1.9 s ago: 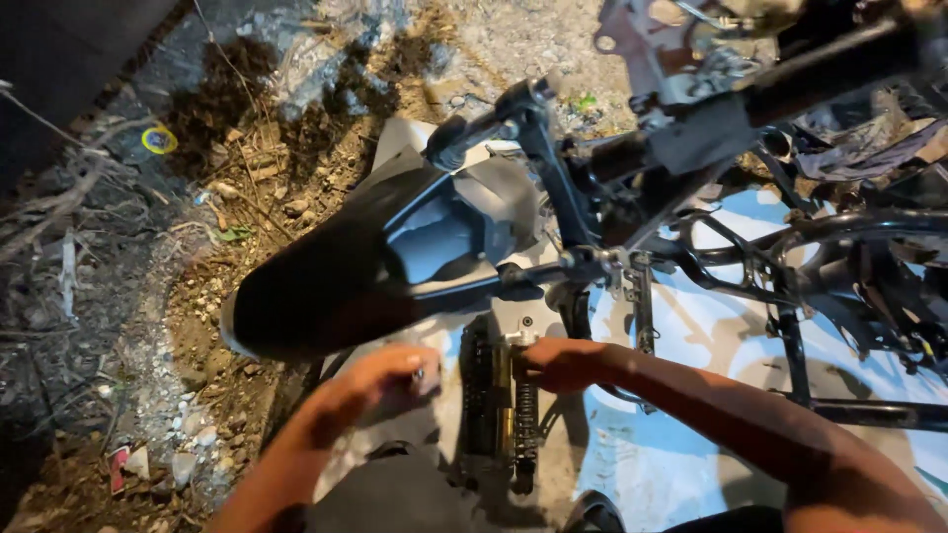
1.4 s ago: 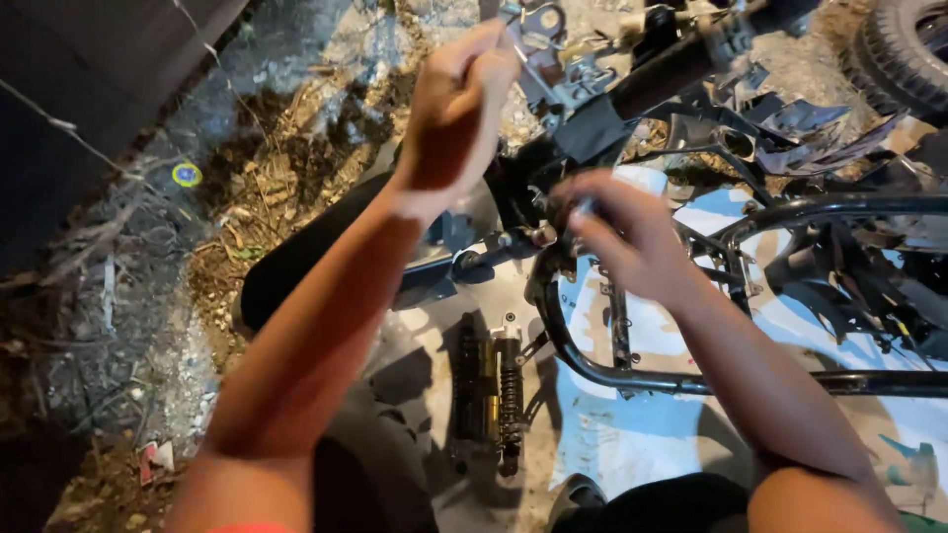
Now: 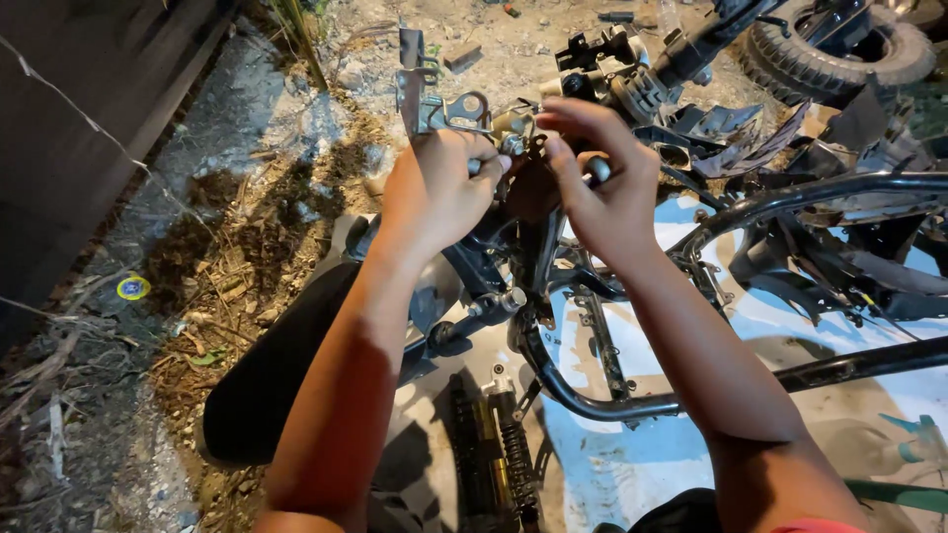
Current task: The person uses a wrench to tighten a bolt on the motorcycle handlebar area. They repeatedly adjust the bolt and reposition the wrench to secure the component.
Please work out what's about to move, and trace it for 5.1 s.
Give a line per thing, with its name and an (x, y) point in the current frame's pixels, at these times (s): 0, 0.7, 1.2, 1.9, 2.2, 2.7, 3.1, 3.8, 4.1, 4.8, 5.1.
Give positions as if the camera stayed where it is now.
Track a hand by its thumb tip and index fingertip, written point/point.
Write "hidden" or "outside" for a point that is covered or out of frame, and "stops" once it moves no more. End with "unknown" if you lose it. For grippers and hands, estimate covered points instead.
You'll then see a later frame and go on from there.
ratchet wrench with red and black handle: (592, 178) (579, 197) (579, 196) (578, 200) (592, 205) (583, 204) (586, 181) (571, 209) (577, 207) (584, 203) (593, 216)
left hand: (503, 165)/(497, 158) (519, 164)/(513, 172) (503, 159)/(489, 155) (504, 151)/(495, 161) (507, 152)/(494, 170) (508, 152)/(500, 158) (505, 153)/(493, 160) (514, 146)/(495, 154) (515, 147)/(501, 145) (521, 153)/(506, 150) (516, 147)/(489, 168)
right hand: (557, 138)/(556, 108) (538, 181)/(540, 124) (533, 184)/(536, 130) (537, 189)/(536, 146) (553, 189)/(553, 157) (545, 188)/(548, 149) (545, 166)/(531, 126) (534, 199)/(540, 129) (543, 193)/(550, 176) (601, 164)/(583, 149) (625, 163)/(584, 153)

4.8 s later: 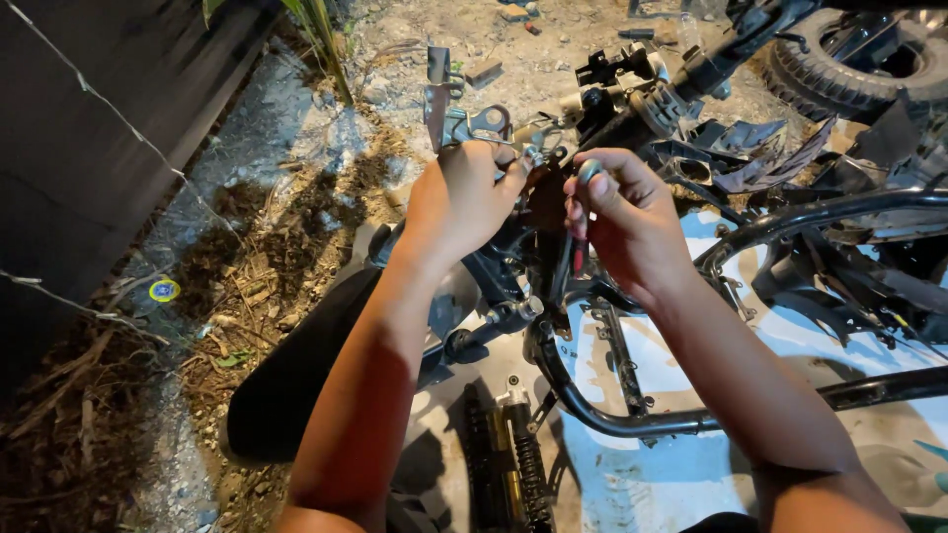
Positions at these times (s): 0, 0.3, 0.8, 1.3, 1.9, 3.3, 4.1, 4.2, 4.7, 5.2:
ratchet wrench with red and black handle: (582, 215) (590, 227) (623, 222) (627, 218) (654, 231) (635, 232) (643, 223) (644, 220) (644, 228) (638, 220)
small metal socket: hidden hidden (571, 188) (605, 197) (632, 214) (631, 185) (626, 206) hidden hidden hidden
left hand: (521, 165)/(507, 162) (514, 159)/(489, 180) (586, 192)/(590, 203) (610, 192)/(597, 222) (626, 188)/(594, 241) (647, 188)/(619, 193) (622, 175)/(616, 227) (626, 174)/(632, 225) (637, 182)/(646, 208) (634, 173)/(617, 182)
right hand: (599, 177)/(582, 161) (622, 176)/(582, 165) (651, 204)/(624, 192) (650, 203)/(636, 183) (666, 228)/(663, 212) (674, 194)/(652, 173) (661, 207)/(654, 191) (662, 204)/(655, 187) (674, 202)/(655, 187) (668, 191)/(648, 179)

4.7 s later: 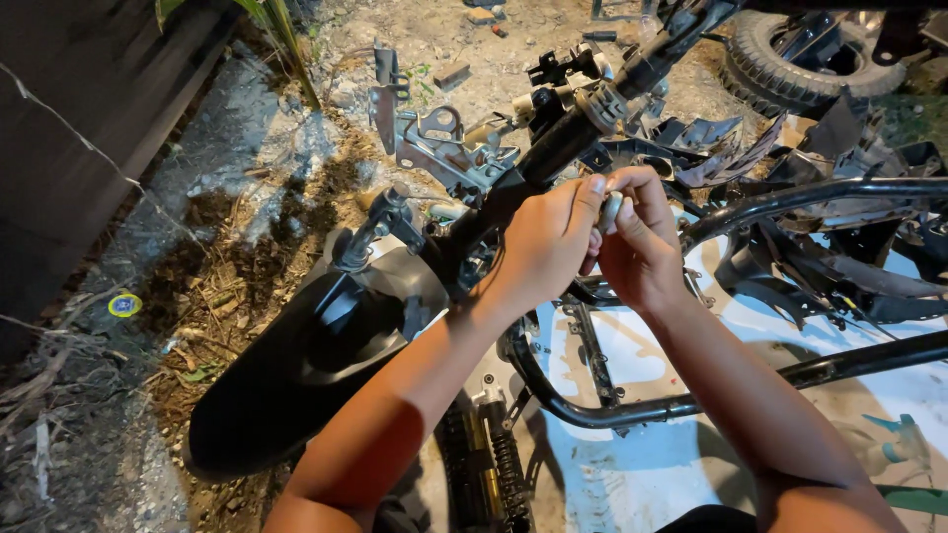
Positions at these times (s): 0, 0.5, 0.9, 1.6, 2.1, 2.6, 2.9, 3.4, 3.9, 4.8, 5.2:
ratchet wrench with red and black handle: (604, 227) (598, 219) (604, 212) (575, 235) (582, 222) (585, 230) (588, 224) (592, 232) (584, 216) (548, 212) (519, 202)
small metal socket: hidden hidden hidden (572, 183) (575, 192) (564, 191) (563, 184) (576, 180) (567, 180) (529, 173) (498, 168)
left hand: (595, 182)/(606, 207) (591, 173)/(577, 182) (596, 179)/(580, 193) (568, 183)/(560, 211) (571, 182)/(554, 212) (558, 168)/(562, 203) (551, 164)/(563, 197) (557, 169)/(572, 202) (562, 179)/(559, 205) (468, 169)/(467, 171) (458, 183)/(452, 177)
right hand: (631, 200)/(613, 186) (624, 190)/(606, 178) (609, 210)/(611, 182) (593, 197)/(579, 182) (591, 210)/(592, 176) (598, 223)/(595, 141) (599, 212)/(598, 179) (591, 231)/(602, 178) (589, 212)/(586, 164) (550, 202)/(557, 162) (520, 200)/(531, 160)

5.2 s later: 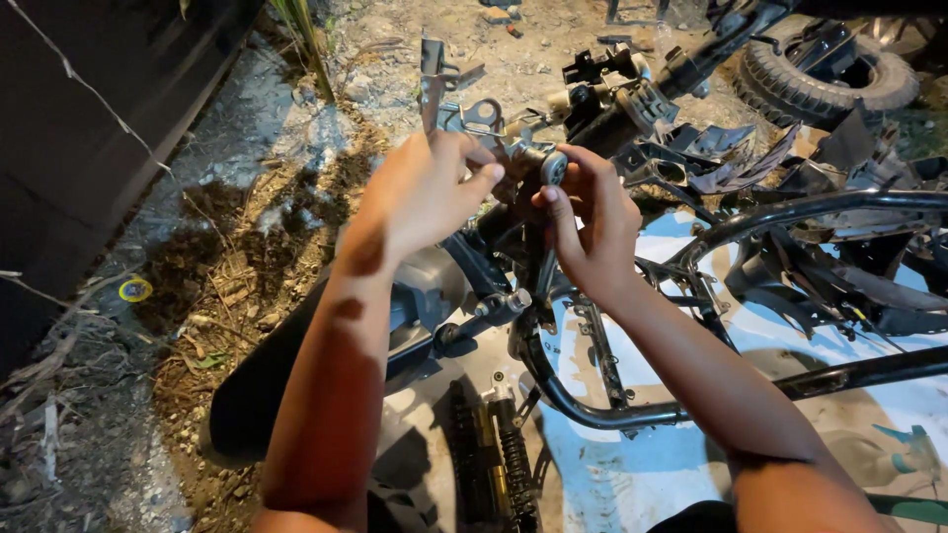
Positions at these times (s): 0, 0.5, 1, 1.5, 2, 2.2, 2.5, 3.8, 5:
ratchet wrench with red and black handle: (551, 190) (549, 181) (540, 180) (537, 175) (523, 199) (530, 166) (530, 187) (520, 215) (489, 225)
left hand: (492, 169)/(483, 164) (507, 166)/(492, 156) (509, 165)/(510, 171) (523, 145)/(522, 181) (526, 140)/(523, 177) (518, 133)/(514, 170) (520, 158)/(521, 185) (510, 176)/(510, 204) (504, 163)/(504, 196)
right hand: (552, 189)/(565, 149) (551, 191)/(553, 145) (568, 183)/(523, 156) (577, 192)/(529, 147) (526, 191)/(544, 142) (557, 187)/(524, 135) (559, 204)/(528, 156) (515, 221)/(519, 190) (494, 207)/(490, 199)

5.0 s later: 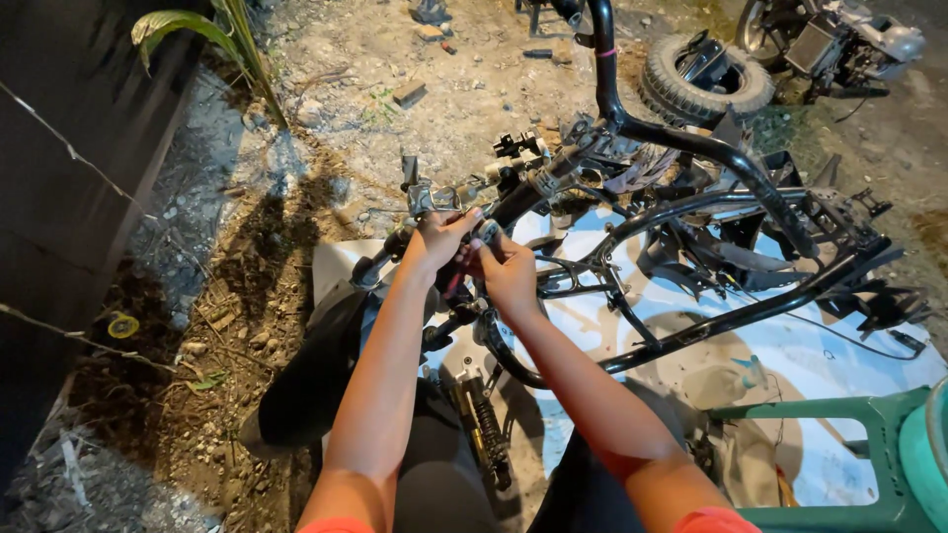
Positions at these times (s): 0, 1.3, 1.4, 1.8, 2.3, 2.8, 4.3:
ratchet wrench with red and black handle: (472, 255) (475, 257) (487, 239) (480, 248) (490, 233) stops
right hand: (476, 243)/(471, 237) (479, 244)/(474, 239) (485, 244)/(484, 231) (476, 247)/(473, 237) (509, 249)/(490, 210) (494, 244)/(490, 226) (509, 247)/(496, 209)

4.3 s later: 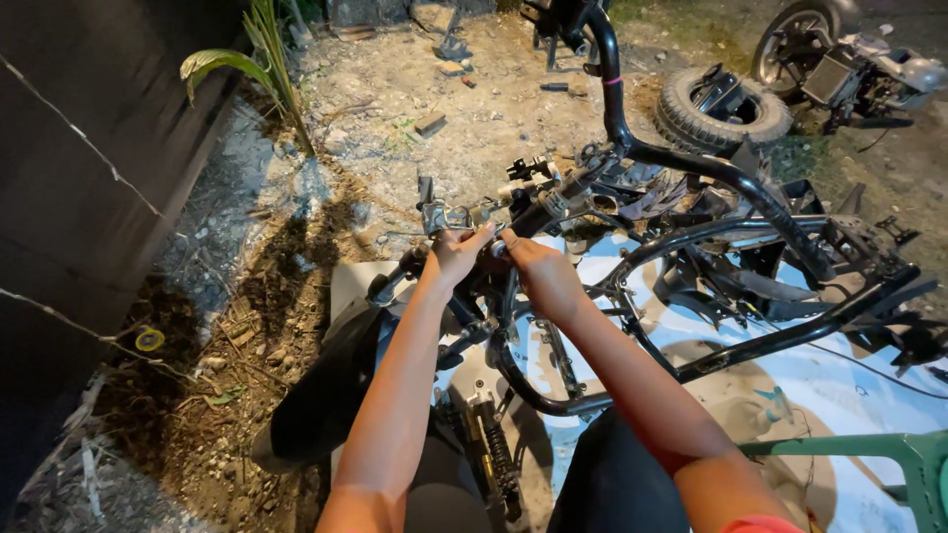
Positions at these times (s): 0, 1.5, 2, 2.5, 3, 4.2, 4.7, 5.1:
right hand: (516, 267)/(504, 230) (520, 261)/(504, 226) (492, 264)/(486, 257) (489, 266)/(486, 244) (510, 263)/(507, 215) (515, 265)/(511, 216) (492, 265)/(489, 255) (508, 275)/(501, 232)

